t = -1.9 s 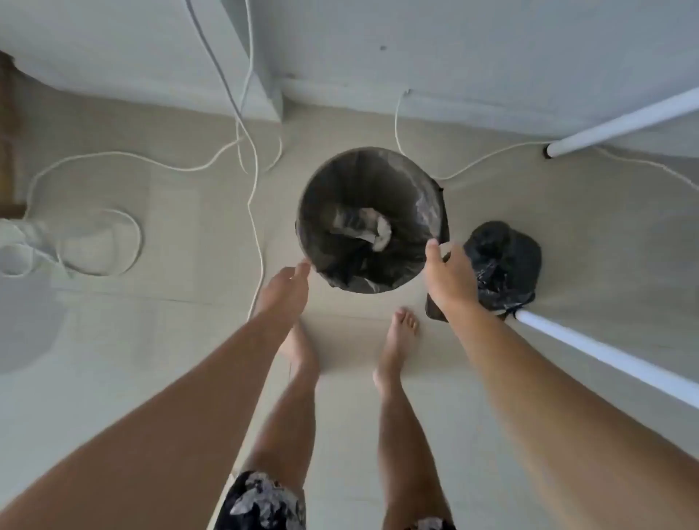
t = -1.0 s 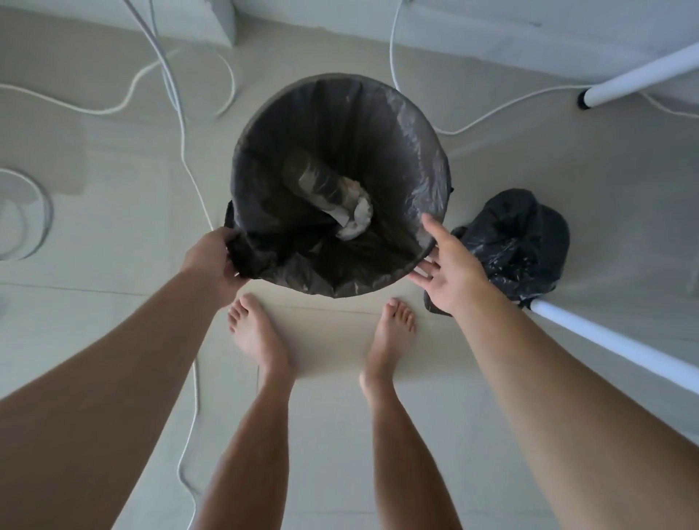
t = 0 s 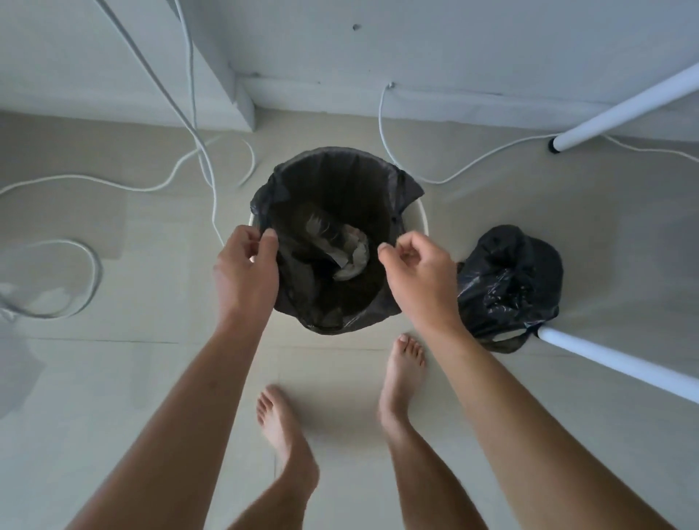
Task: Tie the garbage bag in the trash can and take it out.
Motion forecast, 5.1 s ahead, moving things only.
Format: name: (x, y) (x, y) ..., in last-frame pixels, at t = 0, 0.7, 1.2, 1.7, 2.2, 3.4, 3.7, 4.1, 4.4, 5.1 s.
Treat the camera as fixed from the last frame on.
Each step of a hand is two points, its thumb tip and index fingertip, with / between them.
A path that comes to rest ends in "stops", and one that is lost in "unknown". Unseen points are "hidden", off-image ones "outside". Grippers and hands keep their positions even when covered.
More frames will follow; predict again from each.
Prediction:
black garbage bag with rubbish: (333, 240) (327, 249) (339, 260) (339, 269) (332, 276) (329, 277) (322, 249) (319, 255) (318, 257) (331, 296)
left hand: (267, 229)/(271, 248) (307, 203)/(300, 207) (310, 171)/(327, 182) (335, 207)/(332, 193) (345, 222)/(334, 219) (331, 211)/(337, 217) (240, 161)/(246, 169) (262, 167)/(268, 184) (240, 159)/(244, 177) (293, 174)/(304, 196)
right hand: (384, 247)/(393, 265) (356, 223)/(370, 244) (380, 191)/(371, 208) (369, 213)/(354, 213) (344, 217)/(339, 220) (337, 220)/(346, 219) (390, 190)/(397, 198) (418, 173)/(417, 175) (398, 192)/(397, 197) (323, 269)/(338, 214)

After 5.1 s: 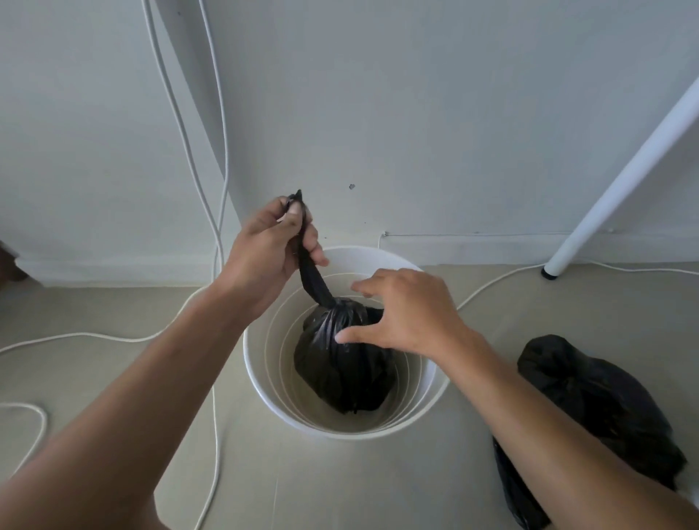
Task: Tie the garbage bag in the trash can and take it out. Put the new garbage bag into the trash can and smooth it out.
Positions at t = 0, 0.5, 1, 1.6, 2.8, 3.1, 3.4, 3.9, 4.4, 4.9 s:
black garbage bag with rubbish: (344, 361) (345, 310) (447, 146) (411, 226) stops
empty black garbage bag: (595, 410) (595, 410) (595, 410) (595, 410) (366, 137) (284, 223) (297, 227) (317, 234) (328, 272) (365, 299)
left hand: (301, 209)/(310, 223) (278, 224)/(295, 243) (274, 297)/(282, 270) (274, 291)/(283, 270) (301, 190)/(324, 195) unknown
right hand: (333, 335)/(347, 285) (375, 269)/(381, 264) (514, 154)/(516, 159) (474, 262)/(476, 263) (399, 255)/(393, 259) (347, 296)/(363, 310) (360, 243)/(385, 208) (428, 264)/(428, 261) (427, 213)/(392, 239) (473, 237)/(498, 242)

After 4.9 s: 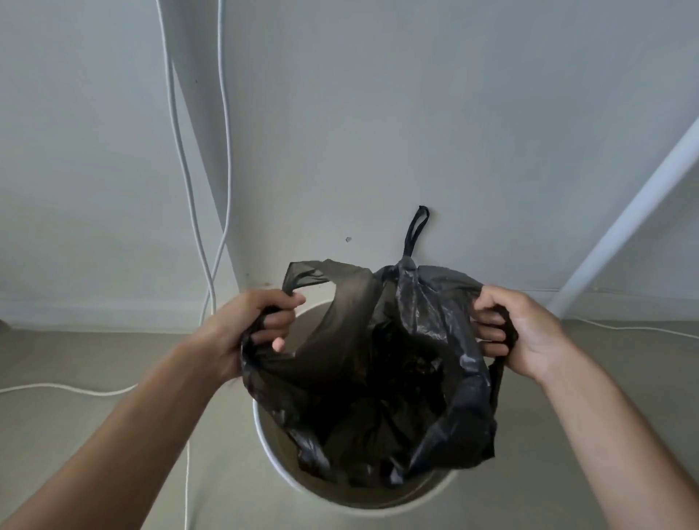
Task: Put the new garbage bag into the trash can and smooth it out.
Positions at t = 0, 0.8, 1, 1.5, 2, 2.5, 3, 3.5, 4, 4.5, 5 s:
empty black garbage bag: (371, 377) (368, 389) (372, 393) (362, 378) (362, 370) (365, 360) (367, 373) (364, 351) (355, 335) (355, 350) (349, 354)
left hand: (299, 303)/(296, 300) (340, 354)/(298, 330) (337, 345)/(315, 329) (279, 307)/(284, 316) (279, 335)/(281, 341) (270, 325)/(268, 303) (261, 357)/(254, 361) (277, 344)/(283, 352) (251, 326)/(255, 334) (262, 413)/(282, 392) (275, 452)/(291, 424)
right hand: (473, 303)/(498, 310) (408, 340)/(453, 346) (424, 352)/(418, 339) (427, 311)/(435, 314) (423, 328)/(423, 335) (447, 325)/(443, 298) (451, 342)/(472, 363) (439, 352)/(444, 351) (460, 352)/(450, 356) (459, 402)/(436, 393) (437, 457)/(413, 424)

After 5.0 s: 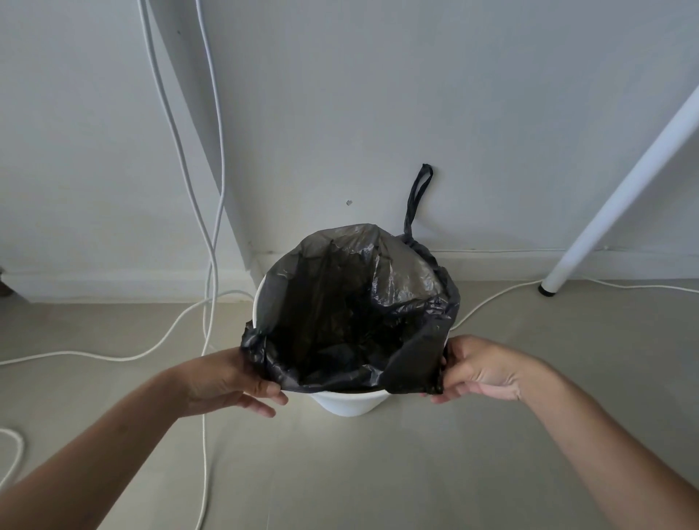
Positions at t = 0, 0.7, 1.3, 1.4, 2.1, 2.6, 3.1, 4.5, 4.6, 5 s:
empty black garbage bag: (349, 311) (349, 315) (346, 317) (345, 318) (350, 332) (366, 374) (357, 400) (366, 401) (367, 401) (361, 401)
white plastic trash can: (349, 350) (349, 350) (346, 345) (345, 345) (349, 351) (365, 377) (356, 403) (374, 399) stops
left hand: (280, 403)/(295, 379) (244, 289)/(253, 300) (261, 281)/(257, 315) (259, 281)/(260, 316) (248, 330)/(241, 354) (256, 354)/(264, 360) (292, 324)/(291, 333) (301, 302)/(303, 297) stops
right hand: (436, 405)/(414, 377) (457, 275)/(449, 277) (431, 295)/(429, 301) (435, 297)/(434, 305) (445, 313)/(453, 322) (454, 334)/(466, 336) (443, 348)/(448, 343) (343, 399)/(341, 384) (342, 401)/(348, 389) unknown

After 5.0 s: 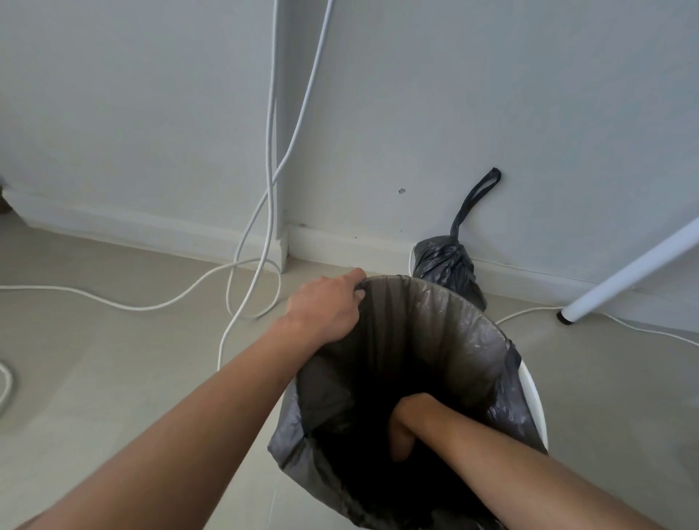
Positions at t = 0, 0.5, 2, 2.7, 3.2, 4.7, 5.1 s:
empty black garbage bag: (402, 402) (396, 403) (417, 402) (414, 402) (422, 405) (440, 418) (443, 423)
left hand: (360, 289)/(360, 285) (362, 288)/(360, 283) (364, 293)/(358, 300) (357, 285)/(377, 264) (366, 289)/(389, 267) (370, 296)/(391, 273) (375, 296)/(396, 275)

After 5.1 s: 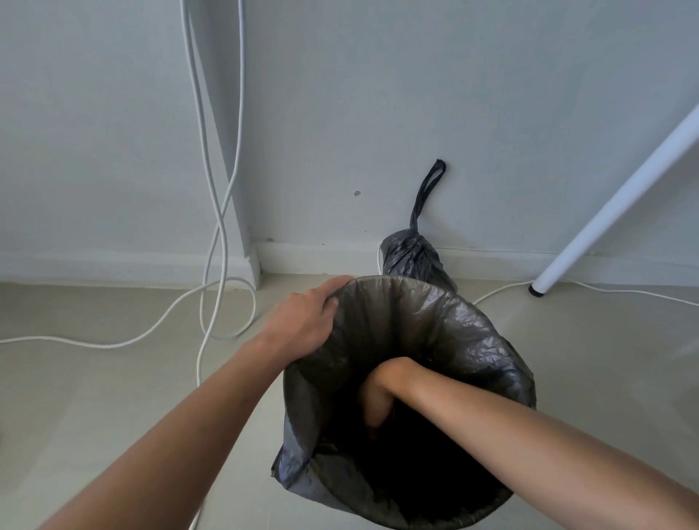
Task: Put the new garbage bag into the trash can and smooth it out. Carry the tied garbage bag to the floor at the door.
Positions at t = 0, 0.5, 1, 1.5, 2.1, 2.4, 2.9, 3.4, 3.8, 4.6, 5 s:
black garbage bag with rubbish: (414, 258) (414, 258) (414, 258) (428, 267) (450, 251) (478, 204) outside hidden hidden hidden hidden
empty black garbage bag: (402, 402) (434, 386) (434, 386) (434, 386) (434, 386) (434, 386) (434, 386) (434, 386) (434, 386) (434, 386) hidden
left hand: (333, 296)/(353, 272) (368, 266)/(366, 256) (392, 287)/(384, 269) (395, 282)/(385, 269) (429, 206)/(404, 204) (464, 107)/(435, 146) outside unknown

